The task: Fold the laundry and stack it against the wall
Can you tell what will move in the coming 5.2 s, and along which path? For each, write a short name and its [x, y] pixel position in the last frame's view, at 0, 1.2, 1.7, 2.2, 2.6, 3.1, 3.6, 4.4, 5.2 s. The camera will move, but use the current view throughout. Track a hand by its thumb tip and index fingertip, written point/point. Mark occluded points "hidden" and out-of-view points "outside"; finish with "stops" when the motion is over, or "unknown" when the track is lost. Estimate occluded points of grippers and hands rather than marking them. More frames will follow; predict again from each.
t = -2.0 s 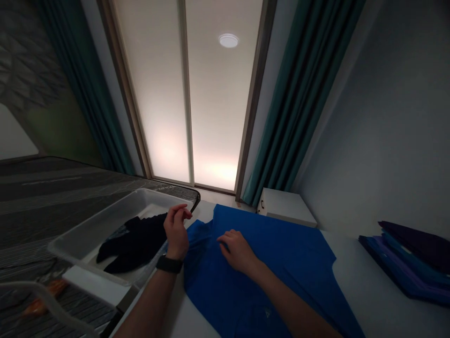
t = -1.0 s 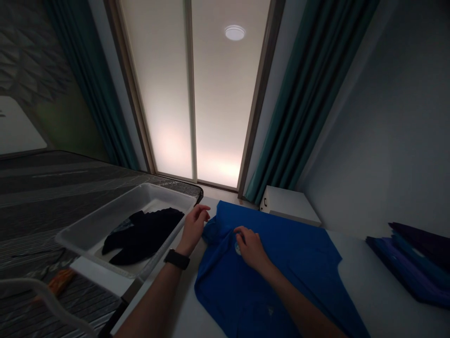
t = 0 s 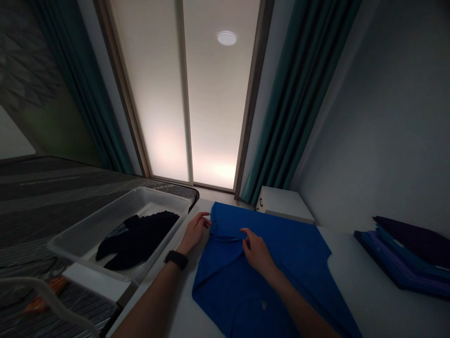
left hand: [204, 219]/[211, 216] [210, 214]/[211, 215] [213, 258]/[210, 255] [184, 284]/[186, 288] [186, 285]/[189, 286] [186, 285]/[191, 280] [184, 283]/[187, 288] [188, 284]/[190, 282] [187, 286]/[192, 282]
right hand: [245, 239]/[239, 231] [245, 245]/[238, 236] [243, 245]/[238, 236] [242, 246]/[235, 240] [239, 251]/[233, 245] [244, 257]/[239, 258] [253, 248]/[248, 252] [237, 252]/[240, 251] [242, 246]/[236, 238]

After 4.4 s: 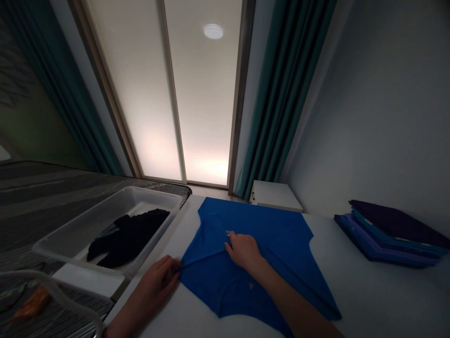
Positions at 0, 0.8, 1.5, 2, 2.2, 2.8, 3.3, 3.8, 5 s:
left hand: [179, 274]/[182, 273] [179, 276]/[184, 272] [179, 272]/[184, 271] [193, 229]/[199, 227] [194, 214]/[200, 212] [200, 212]/[199, 215] [201, 211]/[200, 212] [202, 213]/[202, 214] [203, 216]/[202, 214]
right hand: [227, 242]/[230, 241] [231, 236]/[225, 229] [238, 230]/[232, 226] [219, 247]/[213, 237] [209, 265]/[202, 245] [209, 265]/[203, 246] [208, 267]/[202, 246] [217, 232]/[210, 228] [212, 211]/[210, 208]

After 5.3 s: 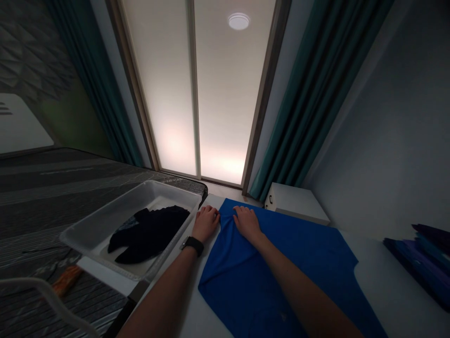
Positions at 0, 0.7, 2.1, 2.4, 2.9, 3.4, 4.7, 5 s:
blue T-shirt: [284, 265] [282, 265] [279, 273] [280, 272] [282, 271] [280, 273] [279, 273] [275, 271]
left hand: [219, 215]/[218, 217] [217, 214]/[217, 216] [231, 222]/[232, 214] [220, 216]/[222, 214] [230, 213]/[235, 211] [233, 215]/[236, 216] [236, 213]/[233, 215] [235, 213]/[234, 212]
right hand: [234, 215]/[233, 209] [244, 254]/[241, 235] [296, 268]/[284, 253] [288, 274]/[276, 259] [285, 276]/[275, 260] [286, 276]/[275, 259] [286, 277]/[275, 259] [306, 260]/[295, 242]

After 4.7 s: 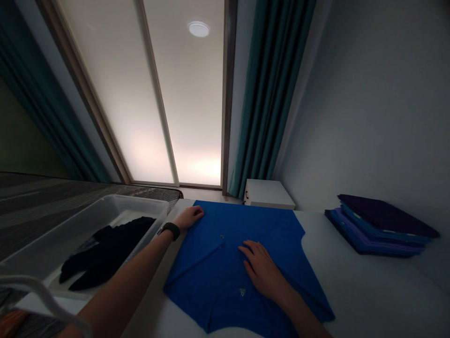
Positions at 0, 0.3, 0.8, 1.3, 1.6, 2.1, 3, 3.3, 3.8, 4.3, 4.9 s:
left hand: [204, 214]/[203, 216] [203, 214]/[204, 213] [197, 221]/[199, 211] [193, 242]/[195, 226] [192, 259]/[197, 236] [176, 295]/[188, 266] [174, 302]/[188, 271] [172, 295]/[185, 268] [179, 236]/[186, 227] [188, 219]/[192, 214] [188, 217]/[193, 216]
right hand: [245, 260]/[238, 247] [259, 241]/[254, 229] [254, 248]/[247, 239] [243, 260]/[238, 246] [243, 261]/[237, 247] [212, 279]/[209, 253] [207, 252]/[203, 243] [187, 251]/[184, 237] [185, 259]/[186, 239] stops

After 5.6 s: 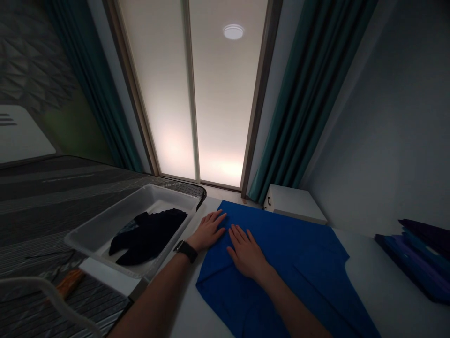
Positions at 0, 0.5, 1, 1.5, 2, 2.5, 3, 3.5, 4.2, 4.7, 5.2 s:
left hand: [223, 229]/[226, 215] [227, 240]/[231, 224] [218, 234]/[223, 221] [216, 231]/[224, 223] [214, 231]/[214, 235] [216, 232]/[213, 236] [214, 232]/[221, 229] [221, 245]/[226, 231] [222, 248]/[228, 234] [222, 246]/[228, 235] [222, 246]/[226, 231]
right hand: [227, 245]/[229, 229] [229, 247]/[234, 231] [229, 248]/[233, 231] [227, 244]/[229, 228] [218, 231]/[220, 219] [220, 241]/[218, 225] [220, 242]/[223, 227] [224, 242]/[227, 226] [229, 234]/[222, 221] [224, 230]/[224, 218] [224, 240]/[225, 225]

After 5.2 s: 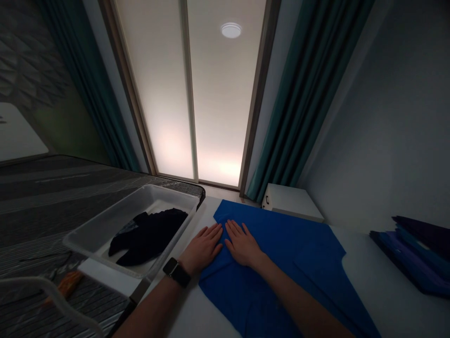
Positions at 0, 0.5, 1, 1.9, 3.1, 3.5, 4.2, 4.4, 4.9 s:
blue T-shirt: [279, 263] [281, 264] [281, 264] [278, 268] [279, 284] [282, 287] [279, 290] [279, 294] [276, 288]
left hand: [223, 245]/[227, 230] [233, 246]/[236, 229] [229, 260]/[232, 238] [259, 297]/[267, 267] unknown
right hand: [225, 239]/[226, 224] [235, 242]/[235, 226] [238, 245]/[237, 229] [299, 303]/[300, 271] outside/[305, 295] [309, 311]/[305, 278] [310, 324]/[305, 286] [312, 336]/[307, 294] [303, 274]/[302, 252]

